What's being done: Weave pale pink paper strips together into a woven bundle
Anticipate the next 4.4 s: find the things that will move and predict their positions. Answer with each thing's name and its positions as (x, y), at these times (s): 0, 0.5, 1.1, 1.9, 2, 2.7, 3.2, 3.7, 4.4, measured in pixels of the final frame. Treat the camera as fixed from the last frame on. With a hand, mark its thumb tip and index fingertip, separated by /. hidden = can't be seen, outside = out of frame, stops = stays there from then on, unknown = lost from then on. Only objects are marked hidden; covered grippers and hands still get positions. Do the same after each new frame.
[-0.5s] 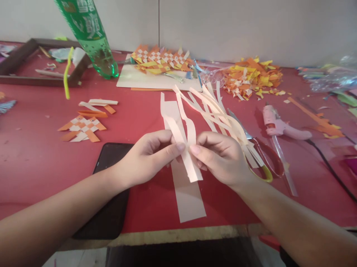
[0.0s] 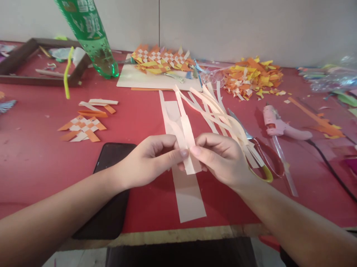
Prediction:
pale pink paper strip: (177, 131) (178, 127) (179, 128) (180, 129) (180, 128) (177, 126) (173, 121) (178, 129) (188, 126)
pale pink paper strip: (187, 129) (189, 127) (191, 128) (191, 127) (192, 128) (191, 124) (198, 121) (190, 124) (192, 125)
left hand: (193, 154)/(188, 167) (192, 150)/(187, 165) (189, 149)/(182, 168) (192, 151)/(184, 165) (189, 150)/(184, 164) (191, 150)/(185, 166) (185, 138)/(178, 154) (193, 152)/(188, 167) (191, 171)/(180, 178)
right hand: (190, 146)/(198, 161) (191, 145)/(198, 159) (188, 146)/(198, 160) (191, 148)/(199, 164) (190, 149)/(199, 167) (191, 146)/(197, 163) (195, 140)/(200, 157) (190, 147)/(196, 163) (190, 139)/(178, 138)

